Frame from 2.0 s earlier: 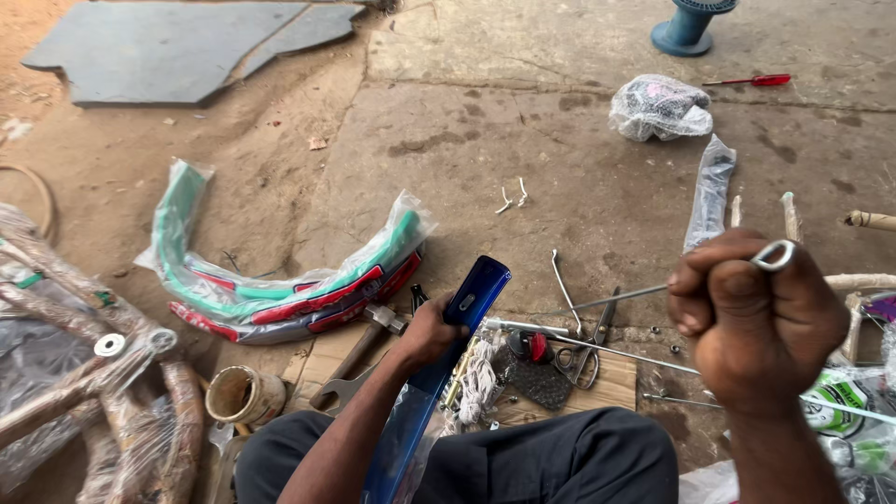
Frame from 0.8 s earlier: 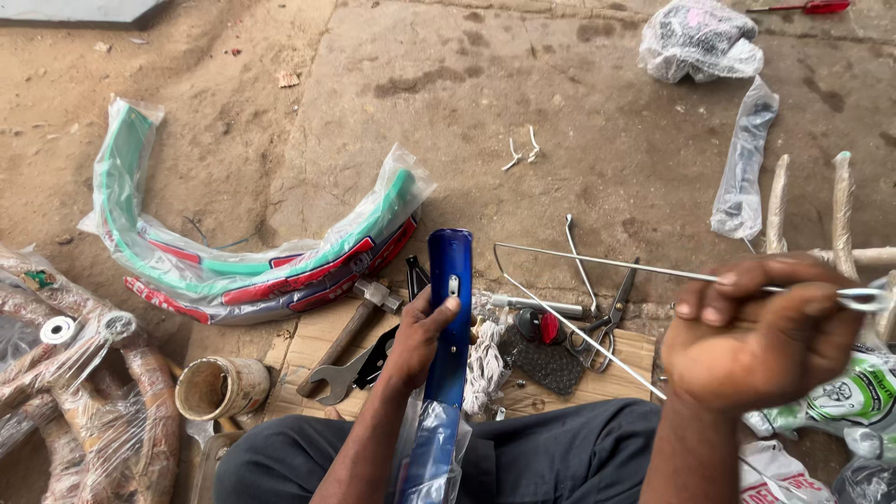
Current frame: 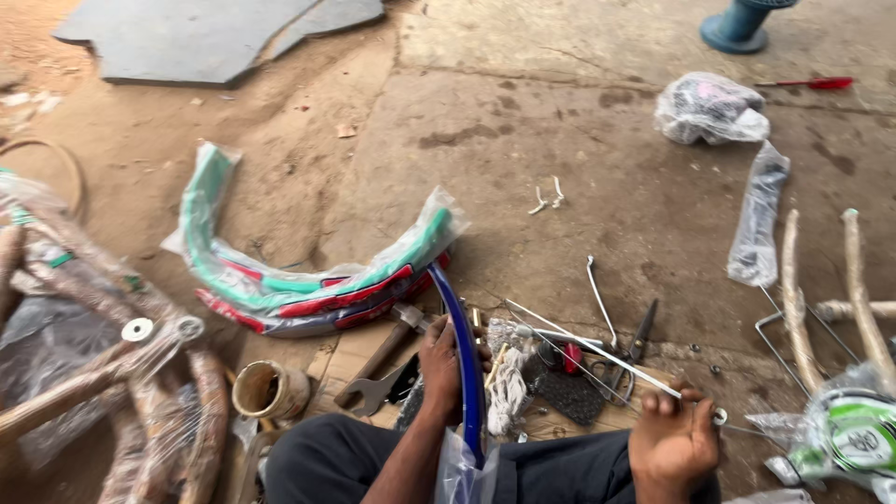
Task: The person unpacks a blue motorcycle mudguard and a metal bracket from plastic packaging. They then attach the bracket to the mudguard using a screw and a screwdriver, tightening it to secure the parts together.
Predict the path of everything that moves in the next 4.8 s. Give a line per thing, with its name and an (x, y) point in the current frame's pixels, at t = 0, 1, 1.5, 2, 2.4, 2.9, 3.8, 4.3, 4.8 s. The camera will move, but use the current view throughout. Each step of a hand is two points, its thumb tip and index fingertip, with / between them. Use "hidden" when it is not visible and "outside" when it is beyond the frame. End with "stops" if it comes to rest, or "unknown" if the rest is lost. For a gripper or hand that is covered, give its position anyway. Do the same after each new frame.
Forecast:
blue mudguard in plastic sleeve: (472, 385) (488, 381) (496, 381) (417, 301) (429, 315) (443, 337) (422, 341) (439, 349) (533, 308)
U-shaped metal wire bracket: (609, 357) (557, 344) (536, 263) (573, 250) (675, 258) (608, 228) (501, 270) (489, 253) (462, 263)
left hand: (451, 317)/(463, 317) (458, 327)/(486, 333) (519, 367)/(514, 370) (490, 162)/(490, 255) (548, 286)/(510, 287) (546, 310)/(523, 310) (522, 259)/(504, 293) (550, 275)/(514, 308) (575, 288)/(509, 325)
right hand: (720, 398)/(692, 395) (493, 386)/(501, 365) (536, 343)/(537, 323) (575, 290)/(567, 278) (649, 307)/(647, 280) (599, 268)/(588, 256) (508, 312)/(521, 291) (568, 297)/(581, 287) (591, 289)/(602, 278)

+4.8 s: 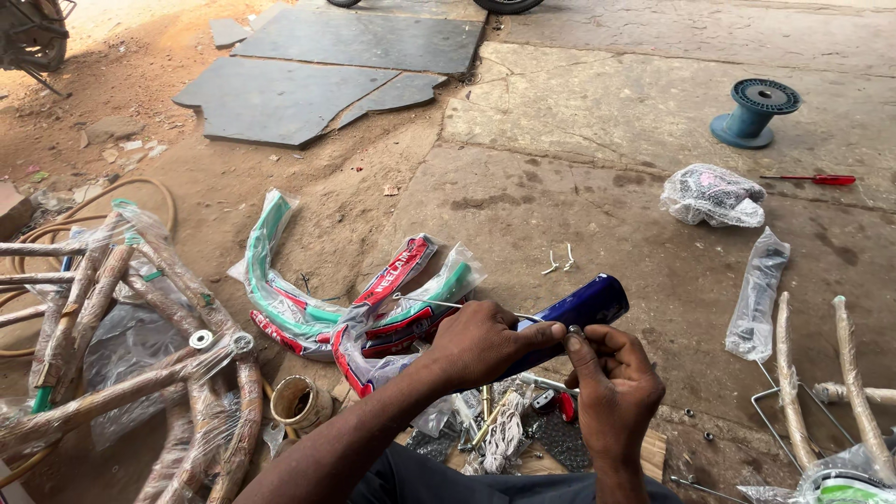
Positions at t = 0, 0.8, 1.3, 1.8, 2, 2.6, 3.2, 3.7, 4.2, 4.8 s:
blue mudguard in plastic sleeve: (525, 350) (506, 353) (502, 347) (499, 353) (500, 358) (476, 355) (493, 383) (414, 436) (408, 412) (414, 433)
U-shaped metal wire bracket: (469, 307) (462, 320) (459, 309) (453, 317) (455, 321) (446, 325) (444, 343) (438, 352) (456, 406) (466, 418)
left hand: (559, 335)/(505, 364) (518, 323)/(488, 371) (518, 340)/(497, 341) (521, 362)/(494, 352) (524, 368)/(496, 357) (500, 362)/(476, 348) (518, 388)/(501, 363) (524, 397)/(507, 367) (483, 452)/(493, 393) (497, 418)/(493, 401)
right hand: (576, 339)/(587, 331) (538, 359)/(543, 348) (535, 349)/(576, 312) (577, 377)/(578, 367) (545, 431)/(540, 414) (538, 399)/(529, 383) (527, 398)/(527, 386) (542, 401)/(546, 388) (539, 405)/(546, 377) (569, 390)/(591, 361)

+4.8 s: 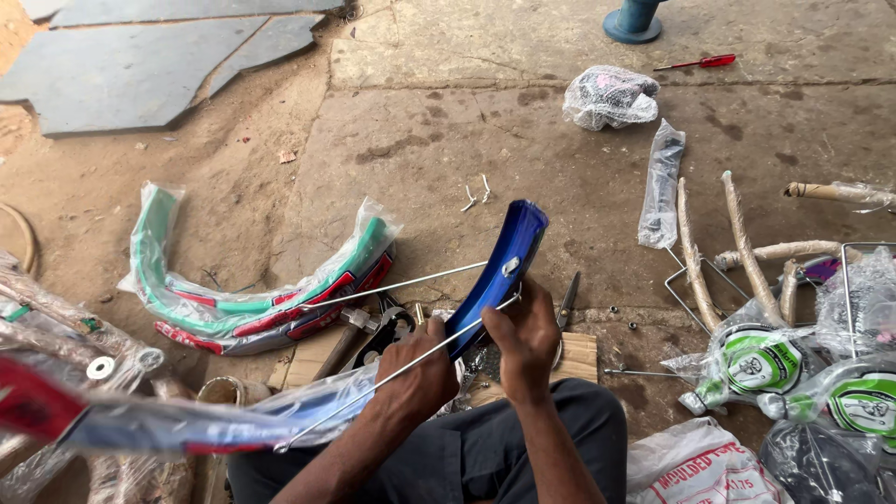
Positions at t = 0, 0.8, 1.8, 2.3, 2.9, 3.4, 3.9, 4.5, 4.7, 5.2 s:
blue mudguard in plastic sleeve: (357, 395) (403, 429) (416, 422) (428, 412) (432, 420) (435, 418) (437, 425) (438, 433) stops
U-shaped metal wire bracket: (406, 367) (349, 403) (342, 440) (366, 407) (369, 416) (396, 419) (405, 426) (403, 436) (401, 441) (399, 443)
left hand: (441, 358)/(434, 344) outside/(510, 503) (407, 397)/(397, 382) (444, 337)/(444, 319) (449, 350)/(456, 350) (456, 351)/(459, 344) (458, 357)/(462, 346) (457, 360)/(462, 353) (458, 365)/(462, 356) (459, 370)/(462, 364)
right hand: (494, 316)/(510, 283) (444, 352)/(445, 346) (444, 354)/(441, 345) (451, 350)/(448, 343) (460, 353)/(461, 351) (473, 337)/(464, 315) (470, 340)/(463, 329) (473, 345)/(461, 337) (476, 356)/(462, 341) (477, 352)/(464, 350)

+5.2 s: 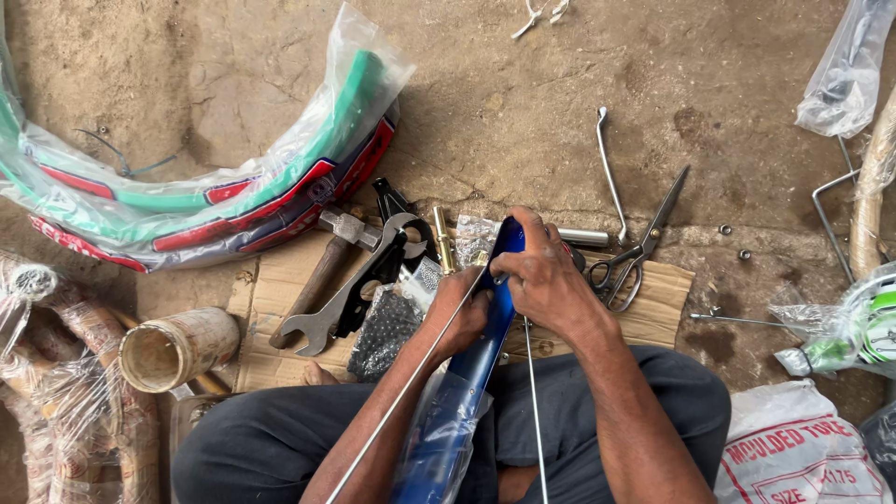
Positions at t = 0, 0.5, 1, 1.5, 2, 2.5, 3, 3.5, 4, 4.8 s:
blue mudguard in plastic sleeve: (466, 372) (471, 357) (475, 361) (471, 354) (471, 353) (470, 354) (466, 354) (466, 354) (473, 352) (479, 359)
U-shaped metal wire bracket: (412, 381) (443, 365) (437, 370) (408, 364) (412, 365) (431, 365) (403, 367) (399, 367) (429, 366) (455, 368)
left hand: (487, 292)/(491, 282) (488, 274)/(494, 262) (488, 275)/(496, 260) (492, 257)/(485, 272) (490, 254)/(479, 266) (487, 253)/(490, 239) (481, 252)/(472, 266) (485, 255)/(471, 266) (488, 255)/(480, 260) (499, 259)/(495, 257)
right hand: (514, 274)/(498, 269) (510, 244)/(521, 235) (507, 255)/(517, 273) (508, 238)/(512, 266) (545, 228)/(513, 228) (518, 261)/(510, 247) (511, 265)/(502, 247) (517, 256)/(504, 243) (519, 260)/(513, 240) (519, 244)/(519, 249)

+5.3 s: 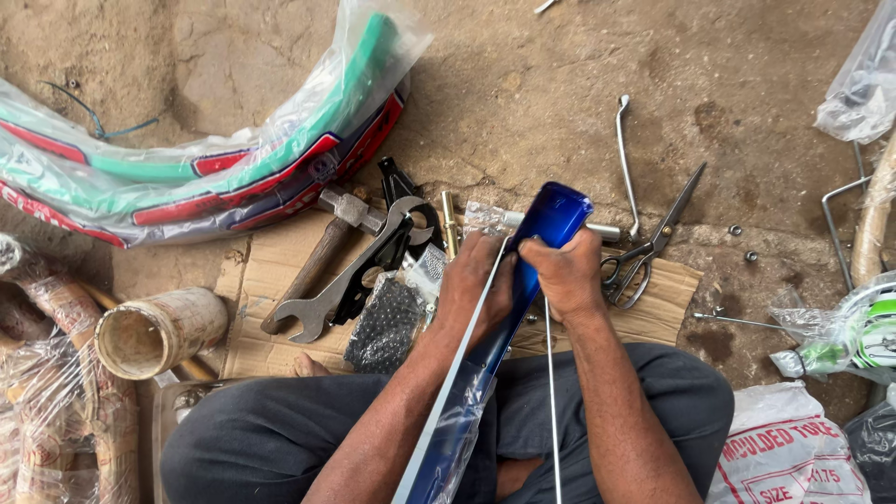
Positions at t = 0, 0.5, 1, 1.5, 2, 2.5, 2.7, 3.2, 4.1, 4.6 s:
blue mudguard in plastic sleeve: (484, 356) (482, 349) (480, 350) (478, 347) (487, 349) (469, 327) (443, 319) (427, 314) (451, 333) (453, 341)
U-shaped metal wire bracket: (455, 364) (444, 361) (455, 364) (439, 362) (435, 367) (453, 338) (409, 317) (414, 311) (395, 347) (431, 356)
left hand: (511, 257)/(508, 249) (508, 249)/(497, 232) (502, 248)/(501, 237) (493, 245)/(489, 233) (504, 250)/(504, 224) (462, 258)/(455, 252) (435, 266)/(430, 259) (416, 258)/(410, 249) (461, 238)/(452, 230) (468, 248)/(462, 238)
right hand: (524, 247)/(532, 251) (581, 216)/(532, 208) (527, 267)/(515, 243) (538, 240)/(510, 237) (530, 234)/(519, 235) (502, 263)/(486, 241) (484, 267)/(464, 253) (495, 252)/(452, 257) (492, 245)/(469, 247) (496, 246)/(476, 249)

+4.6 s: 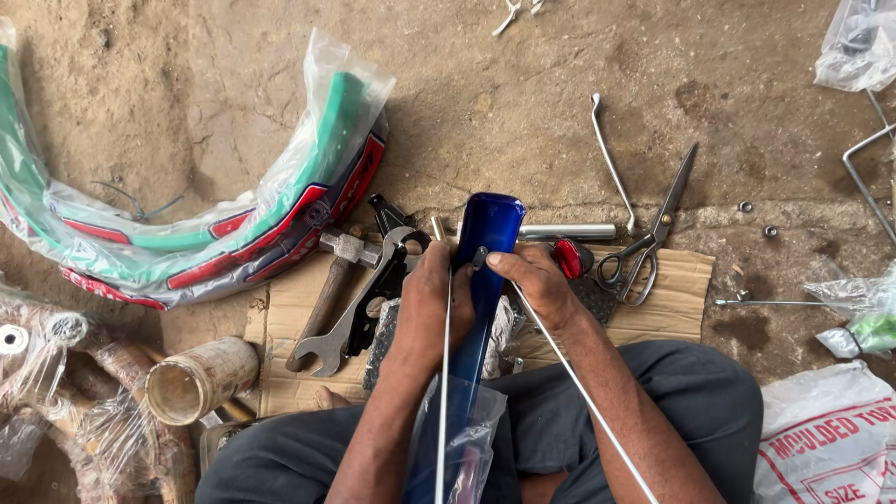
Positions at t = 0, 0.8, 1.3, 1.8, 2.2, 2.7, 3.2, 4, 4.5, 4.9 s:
blue mudguard in plastic sleeve: (465, 358) (495, 361) (512, 356) (501, 363) (493, 354) (510, 358) (516, 357) (517, 358) (520, 355) (512, 356)
U-shaped metal wire bracket: (445, 375) (473, 378) (506, 379) (469, 383) (451, 373) (466, 377) (468, 380) (467, 380) (482, 377) (476, 377)
left hand: (466, 266)/(459, 256) (504, 271)/(496, 283) (521, 282)/(514, 278) (509, 274)/(505, 281) (505, 267)/(497, 277) (521, 266)/(511, 278) (518, 269)/(513, 282) (523, 267)/(520, 266) (536, 274)/(522, 280) (530, 273)/(519, 269)
right hand: (495, 259)/(478, 265) (524, 267)/(517, 270) (527, 260)/(529, 256) (519, 259)/(521, 253) (565, 248)/(536, 248) (550, 255)/(541, 250) (562, 244)/(544, 249) (566, 249)/(552, 251) (569, 244)/(558, 253) (558, 249)/(548, 253)

